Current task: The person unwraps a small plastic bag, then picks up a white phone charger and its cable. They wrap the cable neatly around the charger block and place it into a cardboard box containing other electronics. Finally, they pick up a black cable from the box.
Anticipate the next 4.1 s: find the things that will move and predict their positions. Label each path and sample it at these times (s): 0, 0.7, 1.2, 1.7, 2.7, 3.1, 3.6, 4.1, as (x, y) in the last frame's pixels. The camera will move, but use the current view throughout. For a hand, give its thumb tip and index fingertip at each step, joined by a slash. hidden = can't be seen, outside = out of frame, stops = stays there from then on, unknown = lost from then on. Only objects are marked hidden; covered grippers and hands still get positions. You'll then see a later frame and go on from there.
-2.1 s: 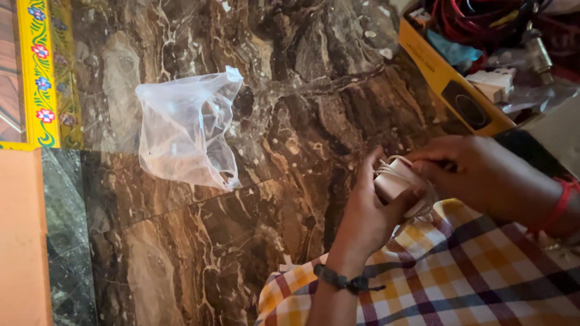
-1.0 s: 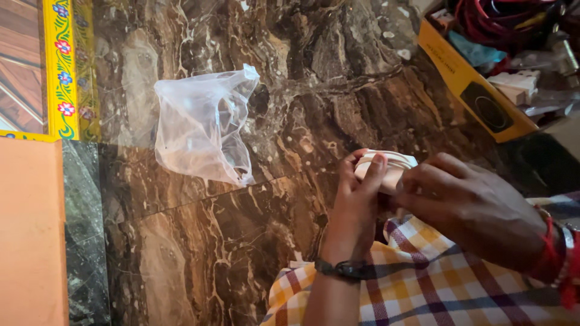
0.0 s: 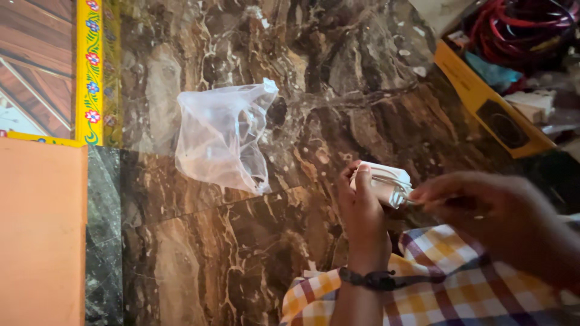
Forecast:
white charger with cable: (382, 184) (385, 177) (418, 170) (406, 175) (395, 179) (411, 179) (430, 177) (437, 187)
left hand: (360, 169)/(364, 164) (370, 166)/(363, 158) (413, 170)/(393, 156) (426, 177)/(416, 164) (426, 179)/(395, 158) (445, 191)/(400, 157) (436, 195)/(415, 144) (439, 196)/(417, 156)
right hand: (439, 215)/(428, 202) (436, 213)/(424, 187) (442, 214)/(411, 202) (429, 191)/(421, 197) (427, 215)/(401, 186) (433, 196)/(421, 148) (430, 185)/(429, 173) (434, 175)/(423, 169)

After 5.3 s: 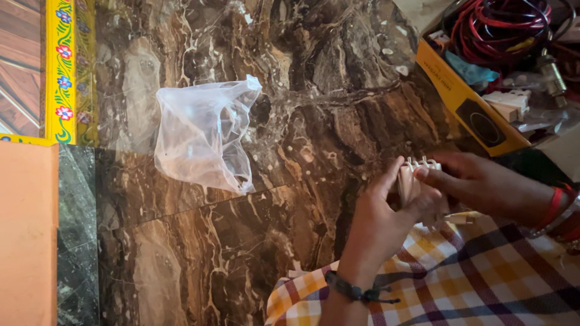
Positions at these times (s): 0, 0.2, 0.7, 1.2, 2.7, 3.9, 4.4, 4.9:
white charger with cable: (420, 186) (421, 186) (422, 197) (420, 206) (402, 188) (408, 193) (405, 170) (373, 180)
left hand: (436, 194)/(400, 155) (426, 197)/(402, 160) (420, 195)/(399, 161) (428, 198)/(404, 177) (370, 173)/(374, 174) (377, 172)/(380, 178) (365, 166)/(379, 161) (361, 162)/(377, 168)
right hand: (416, 174)/(420, 181) (419, 173)/(415, 185) (423, 175)/(420, 186) (442, 199)/(419, 181) (408, 214)/(406, 177) (419, 210)/(413, 181) (412, 190)/(418, 161) (418, 202)/(414, 165)

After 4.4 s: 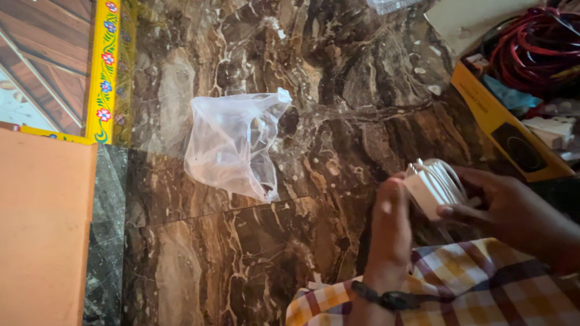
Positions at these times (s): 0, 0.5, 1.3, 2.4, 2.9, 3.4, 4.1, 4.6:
white charger with cable: (434, 189) (401, 197) (403, 202) (423, 216) (418, 232) (419, 233) (433, 234) (449, 220)
left hand: (395, 183)/(407, 178) (390, 178)/(406, 186) (379, 180)/(404, 182) (365, 184)/(416, 184) (359, 189)/(411, 193) (358, 196)/(414, 192) (386, 200)/(437, 208) (474, 245)/(450, 205)
right hand: (439, 210)/(447, 181) (448, 223)/(444, 185) (439, 218)/(429, 198) (429, 282)/(431, 255) (442, 278)/(439, 300) (442, 277)/(439, 297) (487, 262)/(464, 231) (513, 210)/(474, 186)

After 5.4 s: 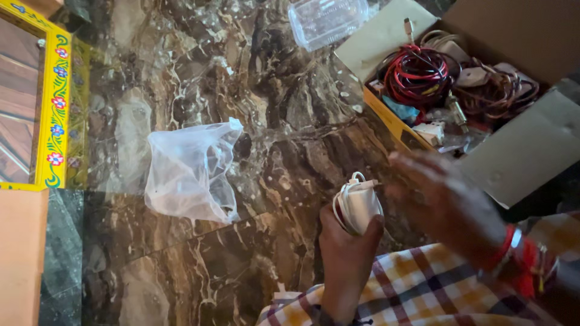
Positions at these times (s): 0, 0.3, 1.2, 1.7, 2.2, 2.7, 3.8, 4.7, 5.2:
white charger with cable: (359, 206) (352, 223) (336, 217) (320, 218) (312, 213) (294, 212) (311, 209) (377, 247) (357, 225)
cardboard box of electronics: (458, 95) (465, 87) (424, 122) (394, 152) (382, 137) stops
red and black wire coil: (417, 76) (417, 76) (417, 76) (417, 76) (417, 76) (362, 174) (394, 234) (402, 237) (402, 237)
left hand: (377, 217)/(346, 203) (373, 216)/(349, 204) (358, 205)/(335, 207) (342, 198)/(315, 191) (330, 195)/(312, 194) (314, 194)/(297, 178) (327, 197)/(309, 189) (389, 255)/(359, 234) (361, 231)/(356, 224)
right hand: (389, 194)/(394, 157) (401, 138)/(411, 126) (416, 183)/(401, 170) (435, 210)/(405, 207) (416, 237)/(408, 213) (359, 215)/(354, 176) (397, 260)/(392, 231) (419, 203)/(420, 183) (399, 205)/(394, 182)

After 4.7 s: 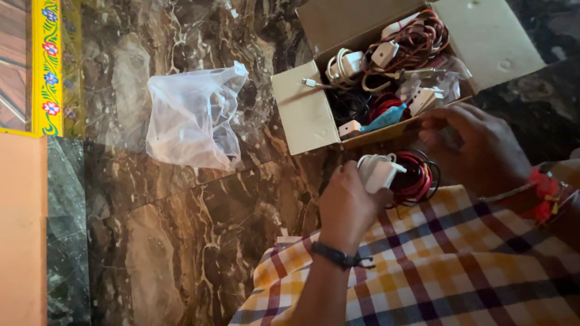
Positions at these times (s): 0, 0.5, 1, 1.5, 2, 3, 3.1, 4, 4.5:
white charger with cable: (378, 172) (359, 162) stops
coiled black cable: (349, 105) (349, 105) (344, 100) (351, 103) (365, 72) (371, 122) (370, 125) (351, 128) (366, 120)
left hand: (389, 193)/(360, 175) (362, 176)/(358, 170) (365, 175)/(331, 148) (366, 176)/(333, 148) (359, 170)/(325, 155) (359, 136)/(359, 124) (367, 136)/(363, 130) (365, 137)/(368, 141) (379, 139)/(336, 97)
right hand: (423, 136)/(426, 117) (402, 139)/(399, 116) (373, 109)/(355, 106) (394, 122)/(355, 104) (384, 60)/(372, 52) (393, 101)/(377, 114) (392, 103)/(381, 112) (377, 146)/(361, 122) (400, 128)/(381, 117)

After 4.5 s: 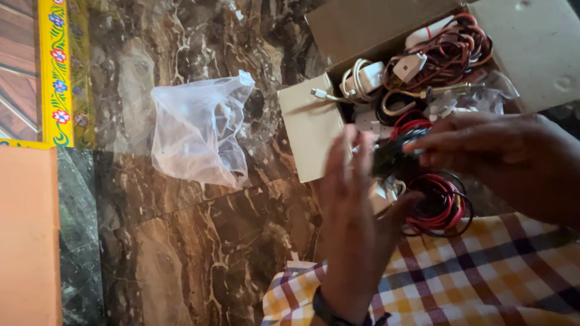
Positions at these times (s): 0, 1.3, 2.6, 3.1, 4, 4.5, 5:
coiled black cable: (397, 157) (411, 189) (415, 193) (416, 191) (413, 190) (412, 194) (417, 198)
left hand: (415, 193)/(362, 142) (421, 203)/(402, 168) (436, 210)/(415, 176) (420, 195)/(406, 175) (425, 201)/(402, 179) (423, 201)/(405, 182) (433, 208)/(412, 181)
right hand: (438, 165)/(414, 148) (478, 139)/(460, 107) (446, 179)/(431, 170) (450, 171)/(435, 166) (450, 163)/(438, 154) (449, 166)/(431, 159) (447, 180)/(434, 165)

